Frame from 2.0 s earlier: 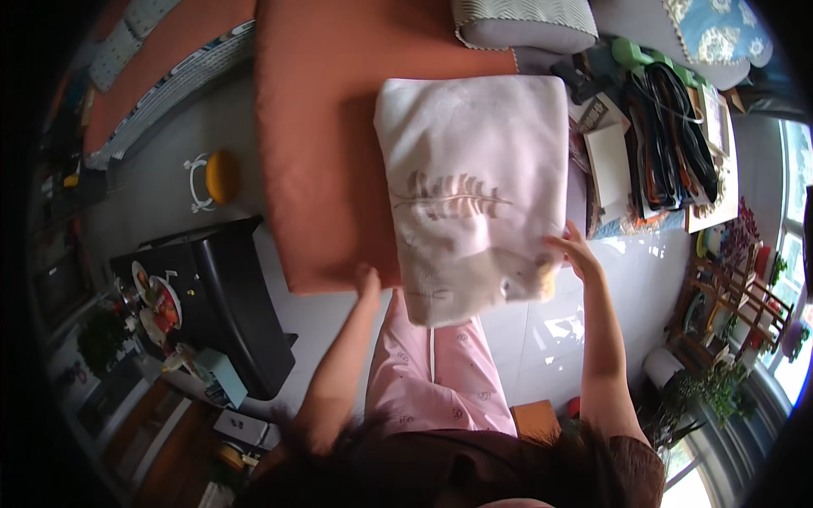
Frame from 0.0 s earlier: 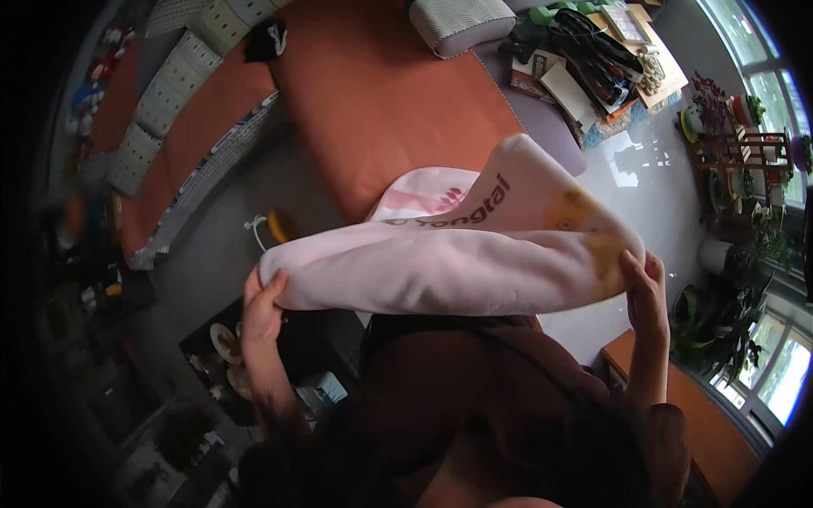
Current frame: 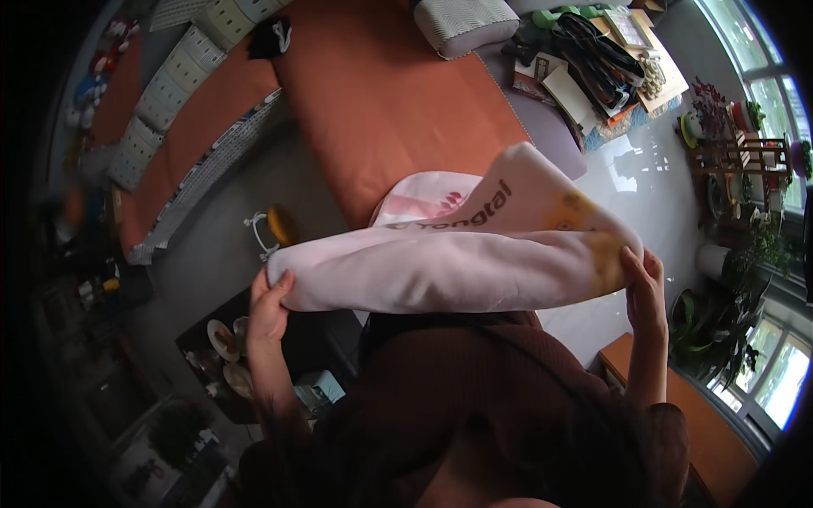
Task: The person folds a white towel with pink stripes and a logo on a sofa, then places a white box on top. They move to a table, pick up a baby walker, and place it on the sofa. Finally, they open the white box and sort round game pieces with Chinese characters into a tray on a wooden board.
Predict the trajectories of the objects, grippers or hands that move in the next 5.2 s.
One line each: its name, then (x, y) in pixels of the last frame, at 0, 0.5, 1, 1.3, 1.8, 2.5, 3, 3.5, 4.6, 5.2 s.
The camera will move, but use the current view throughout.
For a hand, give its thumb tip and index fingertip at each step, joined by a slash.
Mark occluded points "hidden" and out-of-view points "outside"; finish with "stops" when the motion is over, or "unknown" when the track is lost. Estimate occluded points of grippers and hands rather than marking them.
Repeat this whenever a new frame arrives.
white and pink towel: (455, 254) (370, 223) (324, 179) (344, 150) (326, 39) (422, 164) (431, 164) (433, 167) (428, 148) (359, 58)
left hand: (283, 270)/(286, 255) (166, 279)/(172, 242) (68, 248)/(79, 216) (53, 185)/(64, 162) (101, 97)/(107, 86) (385, 261)/(377, 256) (386, 270)/(386, 273) (387, 210)/(379, 209) (341, 269)/(333, 268) unknown
right hand: (627, 250)/(614, 245) (675, 139)/(674, 117) (706, 7)/outside unknown

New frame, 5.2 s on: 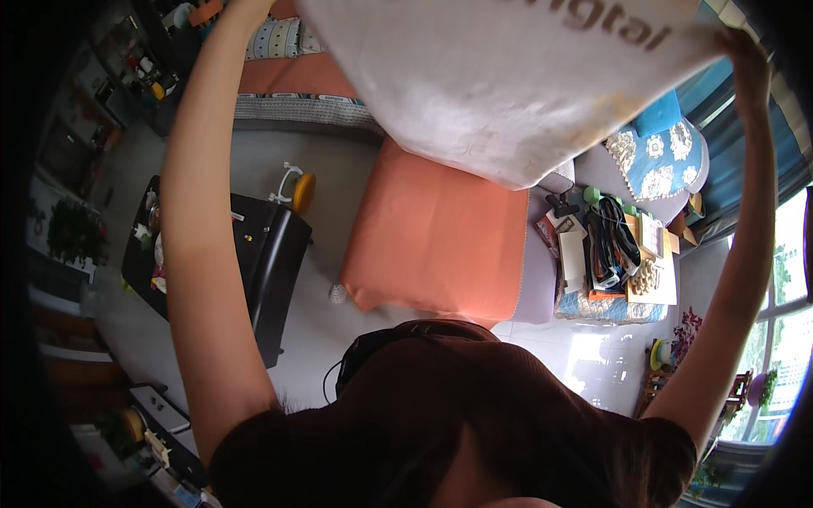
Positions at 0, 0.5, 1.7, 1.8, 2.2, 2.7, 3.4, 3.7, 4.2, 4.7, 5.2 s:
white and pink towel: (495, 76) (475, 97) (451, 183) (448, 198) (448, 215) (441, 239) (439, 272) (446, 224) (441, 227) (442, 235) (439, 238)
left hand: outside outside (356, 219)/(363, 215) (366, 247)/(373, 244) (373, 290)/(373, 288) (381, 297)/(374, 293) (352, 337)/(354, 340) (384, 199)/(391, 204) (382, 239)/(371, 233) (372, 264)/(363, 262) (361, 266)/(353, 257)

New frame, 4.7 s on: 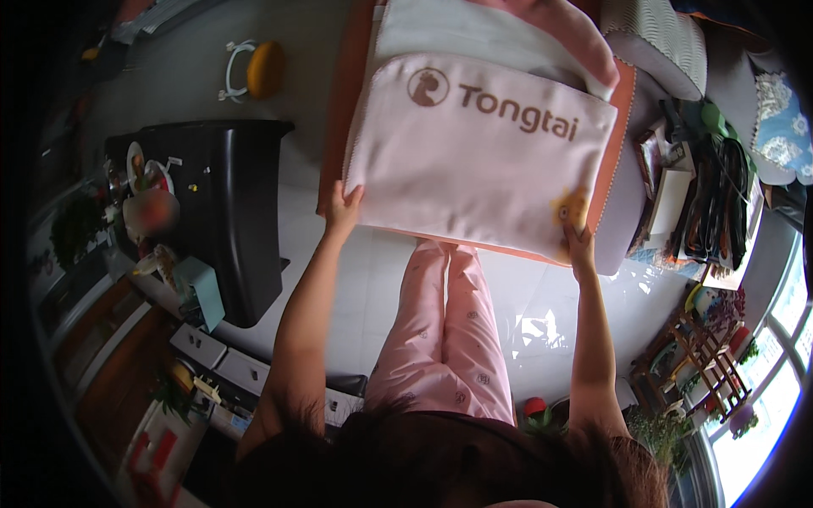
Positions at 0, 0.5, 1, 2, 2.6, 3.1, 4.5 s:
white and pink towel: (483, 133) (479, 135) (482, 125) (481, 133) (474, 170) (471, 181) (477, 126)
left hand: (363, 189)/(350, 181) (348, 189)/(334, 174) (400, 18)/(389, 20) (381, 16)/outside (363, 207)/(342, 203) (350, 226)/(341, 224) (420, 47)/(403, 24)
right hand: (568, 223)/(566, 225) (576, 219)/(580, 216) (598, 69)/(600, 64) (628, 104)/(637, 96) (536, 260)/(538, 254) (543, 267)/(542, 265) (582, 116)/(585, 81)

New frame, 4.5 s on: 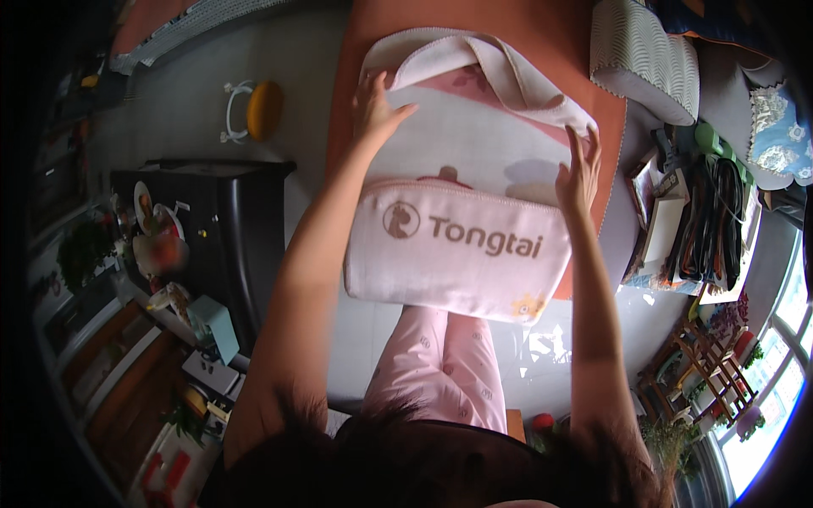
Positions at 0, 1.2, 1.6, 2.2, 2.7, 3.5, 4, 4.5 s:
white and pink towel: (467, 180) (462, 276) (461, 247) (546, 258) (577, 202) (570, 175) stops
flat white box: (664, 226) (664, 226) (664, 226) (664, 226) (664, 226) (658, 226) (618, 237) (599, 220)
small white plastic stand: hidden (653, 269) (653, 269) (653, 269) (653, 269) (646, 265) (645, 260) (637, 246)
left hand: (408, 100)/(389, 78) (326, 286)/(336, 277) (362, 239)/(346, 220) (465, 188)/(461, 142) (550, 237)/(578, 211) (651, 240)/(646, 237) (607, 257)/(600, 240) (591, 226)/(587, 225)
right hand: (570, 162)/(572, 128) (555, 352)/(553, 348) (543, 283)/(570, 268) (568, 350)/(571, 332) (554, 293)/(563, 285) (632, 256)/(630, 267) (629, 247)/(635, 271) (618, 259)/(634, 252)

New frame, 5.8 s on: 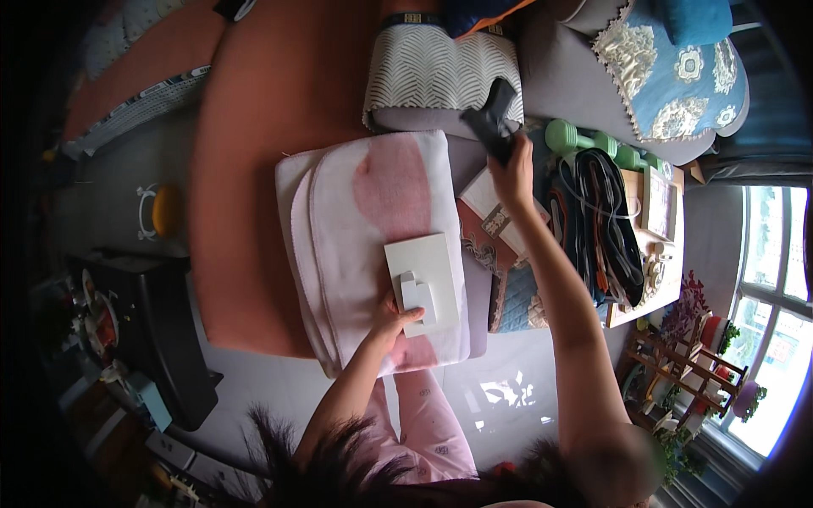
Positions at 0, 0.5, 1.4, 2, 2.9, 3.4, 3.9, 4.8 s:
white and pink towel: (368, 241) (368, 241) (368, 241) (368, 241) (368, 241) (368, 241) (440, 247) (455, 154)
flat white box: (423, 279) (417, 248) (442, 97) stops
small white plastic stand: (417, 297) (406, 265) (449, 80) stops
black toy pistol: (492, 118) (501, 67) (501, 67) (501, 67) (501, 67) (501, 67) (501, 67) hidden
printed chess box lid with white interior: (489, 216) (489, 216) (489, 216) (542, 225) (358, 236) (358, 236) (402, 251) (322, 396)
clear round plastic lid: hidden hidden hidden hidden (471, 235) (271, 213) (277, 268) (319, 423)
left hand: (424, 312)/(413, 288) (421, 285)/(410, 257) (361, 141)/(335, 111) (313, 215)/(292, 207) (285, 196)/(259, 190) (266, 206)/(270, 205) (346, 180)/(349, 179) (304, 419)/(302, 413)
right hand: (495, 155)/(514, 134) (503, 222)/(506, 214) (499, 278)/(518, 276) (514, 291)/(527, 292) (467, 260)/(466, 251) (451, 210)/(478, 197) (507, 218)/(523, 212) (413, 392)/(408, 370)

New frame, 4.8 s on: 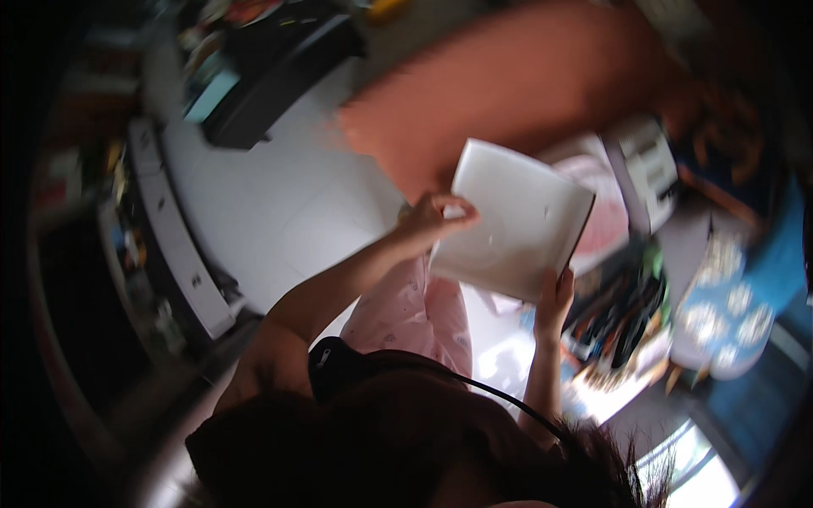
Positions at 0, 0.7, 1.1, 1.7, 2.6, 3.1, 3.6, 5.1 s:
printed chess box lid with white interior: (512, 222) (195, 291) (136, 233) (99, 164) (108, 74) (118, 41) (118, 22) (134, 238)
clear round plastic lid: (476, 235) (212, 299) (150, 246) (108, 170) (133, 36) (153, 18) hidden hidden
left hand: (473, 223)/(474, 218) (207, 310)/(210, 308) (147, 247)/(153, 246) (103, 177)/(108, 175) (107, 89)/(108, 81) (114, 54)/(116, 47) (121, 25)/(123, 15) (130, 206)/(146, 204)
right hand: (550, 271)/(552, 259) (211, 308)/(216, 306) (147, 255)/(151, 245) (103, 165)/(105, 162) (134, 36)/(135, 36) (156, 12)/(159, 14) (125, 27)/(131, 23) (135, 280)/(145, 276)

